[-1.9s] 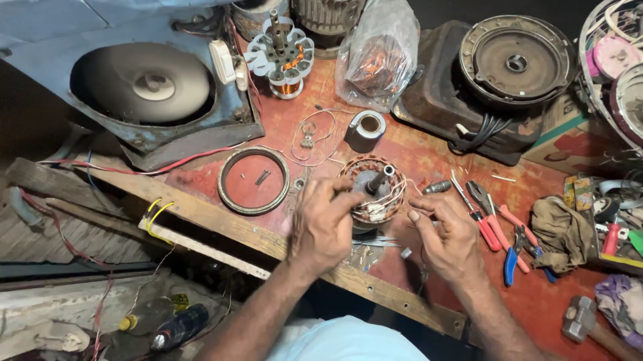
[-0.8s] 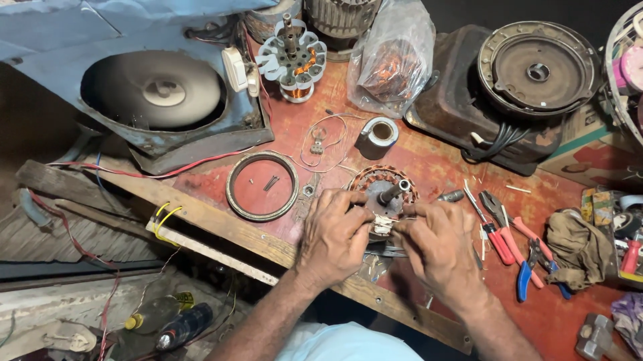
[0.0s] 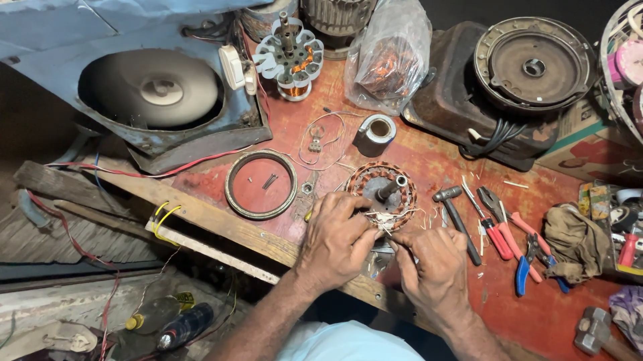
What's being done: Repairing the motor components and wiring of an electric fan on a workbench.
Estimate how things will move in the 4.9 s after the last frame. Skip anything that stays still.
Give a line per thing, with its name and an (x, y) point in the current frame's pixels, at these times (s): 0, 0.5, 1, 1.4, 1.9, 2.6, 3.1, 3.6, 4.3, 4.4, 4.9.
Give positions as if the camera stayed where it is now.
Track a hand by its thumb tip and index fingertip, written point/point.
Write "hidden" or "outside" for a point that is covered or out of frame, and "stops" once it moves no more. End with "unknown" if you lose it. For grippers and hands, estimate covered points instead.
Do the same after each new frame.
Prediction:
orange-handled blade: hidden hidden (445, 255) (448, 235) (456, 246) stops
left hand: (376, 232)/(373, 223) (378, 235)/(375, 225) (328, 225)/(326, 217) (329, 257)/(339, 246) (329, 259)/(336, 246) (339, 262)/(349, 248) (335, 258)/(344, 247) (376, 276)/(375, 271) (377, 276)/(376, 272) (370, 253)/(370, 249) (371, 218)/(375, 213)
right hand: (394, 246)/(397, 240) (396, 247)/(400, 244) (421, 236)/(419, 228) (450, 238)/(448, 231) (412, 262)/(414, 254) (459, 259)/(457, 252) (434, 260)/(433, 256) (506, 214)/(508, 207) (487, 207)/(492, 192) (487, 210)/(497, 199) (409, 223)/(403, 206)

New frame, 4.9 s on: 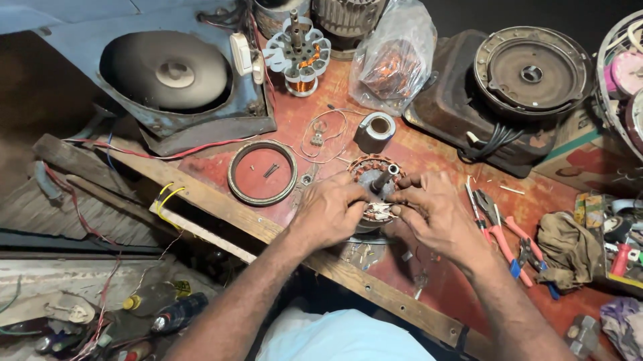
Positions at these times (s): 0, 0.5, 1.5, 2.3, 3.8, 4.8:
left hand: (361, 205)/(367, 200) (362, 205)/(369, 200) (370, 227)/(368, 236) (356, 217)/(351, 214) (352, 219)/(356, 211) (356, 223)/(353, 221)
right hand: (398, 212)/(393, 196) (393, 211)/(391, 205) (379, 250)/(376, 241) (381, 219)/(376, 204) (374, 221)/(375, 213) (373, 221)/(373, 214)

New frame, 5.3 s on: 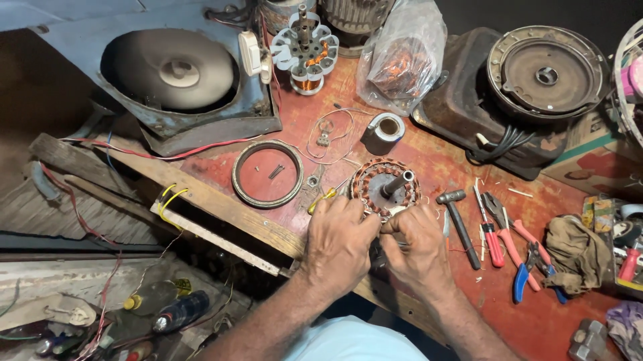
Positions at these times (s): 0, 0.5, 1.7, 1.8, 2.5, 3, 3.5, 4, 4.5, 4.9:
left hand: (369, 234)/(370, 231) (375, 240)/(372, 232) (372, 237)/(371, 234) (373, 238)/(374, 232) (370, 247)/(368, 241) (370, 238)/(368, 235) (372, 234)/(361, 233) (369, 233)/(358, 233) (370, 233)/(356, 223) (370, 228)/(362, 225)
right hand: (386, 234)/(392, 233) (385, 238)/(386, 226) (387, 238)/(387, 228) (386, 239)/(384, 233) (382, 240)/(387, 237) (389, 250)/(385, 237) (437, 234)/(450, 231) (600, 172)/(580, 176) (417, 191)/(421, 180) (417, 191)/(424, 189)

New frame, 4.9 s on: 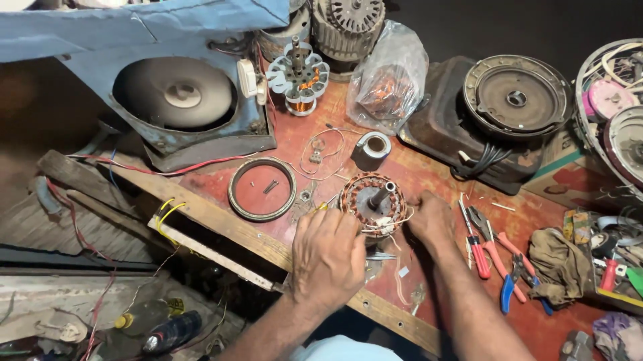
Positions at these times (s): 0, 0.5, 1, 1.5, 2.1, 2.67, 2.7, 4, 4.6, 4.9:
razor blade: (410, 211) (404, 243) (387, 247) (382, 247) (373, 229) hidden hidden (367, 237) stops
short piece of white string: (399, 273) (391, 278) (364, 289) hidden hidden hidden hidden hidden hidden hidden
left hand: (361, 236)/(354, 233) (373, 250)/(364, 243) (366, 250)/(366, 242) (374, 241)/(358, 240) (351, 239)/(348, 238) (355, 244)/(350, 248) (355, 244)/(350, 249) (359, 243)/(358, 240) (361, 244)/(361, 244) (361, 243)/(363, 245)
right hand: (407, 205)/(413, 203) (411, 241)/(409, 241) (395, 248)/(390, 246) (393, 247)/(390, 244) (384, 228)/(383, 218) (367, 237)/(367, 228) (367, 239)/(366, 231) (372, 237)/(380, 230) (375, 239)/(381, 236) (374, 244)/(379, 240)

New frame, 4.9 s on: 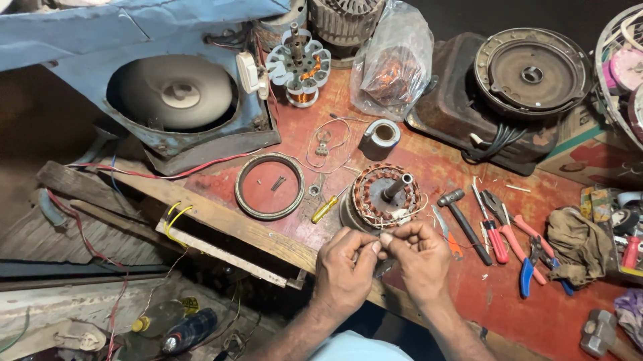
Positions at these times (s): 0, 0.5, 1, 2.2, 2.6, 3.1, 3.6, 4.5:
copper-wound fan stator with shaft: (383, 199) (383, 199) (383, 199) (384, 197) (391, 195) stops
razor blade: (380, 237) (377, 235) (377, 240) (440, 212) stops
short piece of white string: hidden (368, 309) (371, 315) hidden hidden (418, 298) (428, 299) hidden
left hand: (374, 243)/(376, 245) (375, 246)/(384, 258) (381, 251)/(385, 265) (380, 245)/(389, 230) (394, 237)/(399, 228) (394, 230)/(397, 222) (395, 231)/(394, 224) (398, 227)/(398, 220)
right hand: (386, 240)/(391, 237) (389, 236)/(398, 233) (389, 244)/(395, 240) (400, 245)/(394, 248) (411, 249)/(406, 244) (419, 244)/(413, 244) (417, 242)/(409, 240) (429, 231)/(430, 219)

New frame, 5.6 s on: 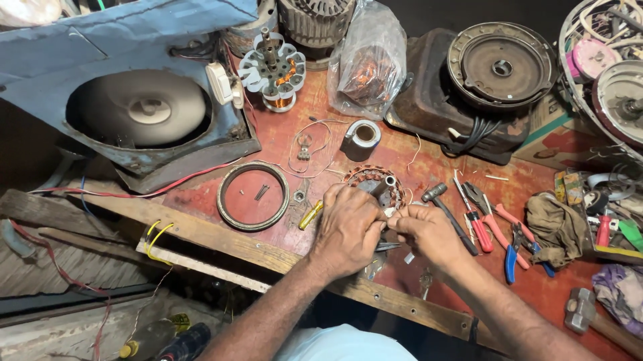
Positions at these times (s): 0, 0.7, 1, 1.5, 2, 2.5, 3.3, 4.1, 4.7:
copper-wound fan stator with shaft: (372, 194) (365, 227) (365, 227) (369, 203) (367, 198) (366, 199) stops
left hand: (380, 224)/(378, 217) outside (480, 236)/(486, 210) (372, 227)/(372, 212) (373, 224)/(369, 208) (371, 222)/(369, 208) (370, 218)/(366, 203) stops
right hand: (396, 222)/(391, 227) (598, 48)/(564, 78) (543, 67)/(548, 76) (412, 226)/(409, 220) (401, 227)/(403, 220) (396, 216)/(397, 209) (396, 226)/(384, 216) (409, 209)/(400, 194) (384, 225)/(388, 218)

